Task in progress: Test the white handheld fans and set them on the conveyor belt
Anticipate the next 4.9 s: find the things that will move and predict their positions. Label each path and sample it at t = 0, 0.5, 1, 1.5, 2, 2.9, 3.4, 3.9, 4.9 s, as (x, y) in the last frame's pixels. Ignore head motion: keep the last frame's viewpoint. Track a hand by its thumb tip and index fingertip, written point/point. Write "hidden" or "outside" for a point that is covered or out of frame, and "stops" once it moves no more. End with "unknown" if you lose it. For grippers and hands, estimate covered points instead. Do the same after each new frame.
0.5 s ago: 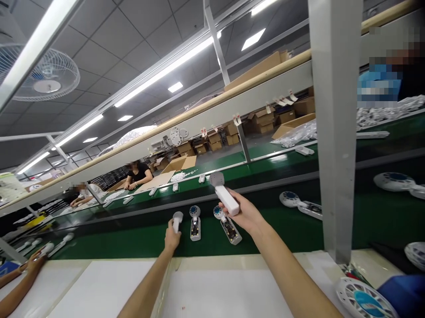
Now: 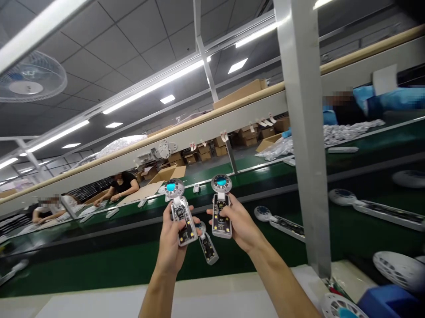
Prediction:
white handheld fan: (181, 214) (109, 222) (93, 234) (69, 238) (59, 241) (79, 243) (108, 252) (143, 235) (112, 255)
white handheld fan: (222, 208) (198, 212) (175, 222) (167, 225) (158, 226) (121, 231) (165, 229) (190, 227) (156, 245)
white handheld fan: (207, 244) (207, 244) (207, 244) (207, 244) (207, 244) (207, 244) (207, 244) (207, 244) (113, 257)
white handheld fan: (282, 224) (282, 224) (282, 224) (282, 224) (282, 224) (282, 224) (282, 224) (282, 224) (166, 244)
left hand: (186, 217)/(178, 200) (179, 236)/(169, 211) (171, 236)/(165, 211) (173, 241)/(163, 213) (172, 237)/(165, 213) (175, 229)/(164, 218) (143, 237)/(138, 240) (173, 223)/(169, 226) (130, 251)/(127, 254)
right hand: (219, 213)/(218, 193) (205, 218)/(214, 186) (196, 227)/(200, 199) (200, 235)/(205, 196) (200, 230)/(203, 199) (203, 232)/(202, 198) unknown

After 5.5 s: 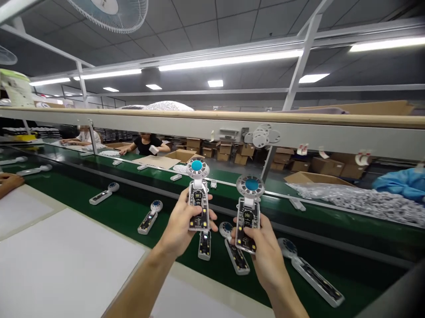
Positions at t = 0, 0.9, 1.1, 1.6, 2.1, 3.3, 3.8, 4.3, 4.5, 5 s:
white handheld fan: (199, 194) (219, 207) (216, 206) (212, 205) (210, 205) (152, 222) (206, 213) (182, 215) (172, 216) (172, 216)
white handheld fan: (248, 214) (241, 214) (239, 214) (242, 214) (243, 213) hidden (239, 225) (222, 230) (218, 242) (218, 242)
white handheld fan: (234, 249) (234, 249) (234, 249) (234, 249) (234, 249) (234, 249) (234, 249) (234, 249) (150, 207) (159, 194)
white handheld fan: (311, 272) (311, 272) (311, 272) (311, 272) (311, 272) (311, 272) (311, 272) (311, 272) (311, 272) (204, 218)
left hand: (203, 204)/(204, 192) (223, 228)/(213, 197) (223, 227)/(212, 197) (218, 222)/(207, 194) (216, 221)/(210, 196) (170, 203)/(162, 207) (209, 219)/(205, 216) (186, 215)/(180, 214) (160, 212)/(154, 205) (166, 200)/(163, 199)
right hand: (244, 222)/(244, 211) (248, 236)/(252, 206) stops

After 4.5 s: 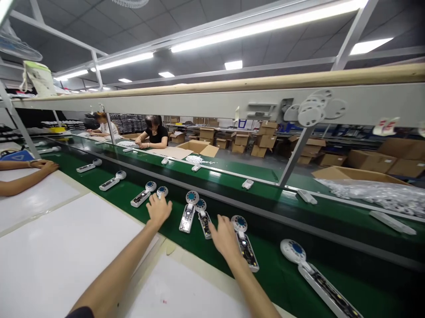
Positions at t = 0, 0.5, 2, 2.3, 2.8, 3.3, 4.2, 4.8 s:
white handheld fan: (160, 199) (169, 186) (258, 202) (259, 200) (257, 203) (249, 203) (251, 210) (249, 213)
white handheld fan: (204, 218) (219, 216) (299, 216) (303, 217) (299, 221) (287, 219) (308, 226) (302, 228)
left hand: (172, 203)/(166, 196) (178, 192)/(175, 190) (244, 215)/(237, 188) (243, 214)/(225, 177) (243, 215)/(224, 179) (247, 218)/(230, 182) (245, 226)/(228, 183) (248, 222)/(231, 185)
right hand: (212, 222)/(216, 216) (211, 225)/(218, 219) (280, 228)/(279, 198) (285, 231)/(285, 198) (283, 231)/(281, 197) (274, 228)/(277, 194) (289, 237)/(289, 198) (287, 227)/(285, 198)

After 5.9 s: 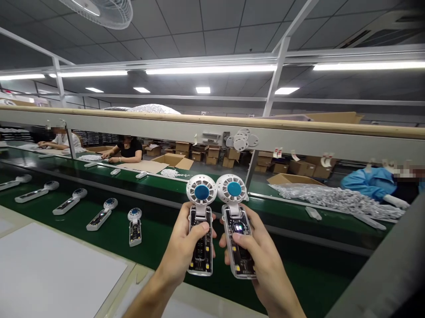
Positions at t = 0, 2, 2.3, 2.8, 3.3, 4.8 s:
white handheld fan: (135, 226) (135, 226) (135, 226) (154, 213) (177, 198) (201, 204)
white handheld fan: (201, 225) (178, 233) (176, 232) stops
white handheld fan: (236, 227) hidden (302, 243) (308, 247) (300, 245) (213, 246)
left hand: (209, 218)/(204, 208) (183, 228)/(178, 224) (162, 225)/(159, 221) unknown

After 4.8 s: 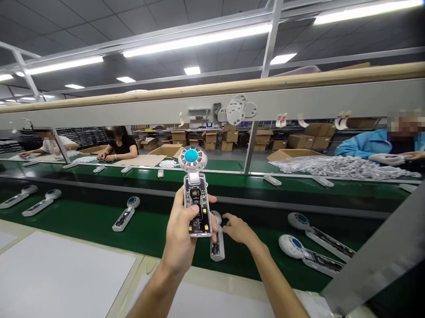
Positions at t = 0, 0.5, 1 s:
white handheld fan: (311, 257) (268, 242) (244, 233)
left hand: (198, 202)/(202, 191) (190, 204)/(191, 192) (195, 204)/(194, 188)

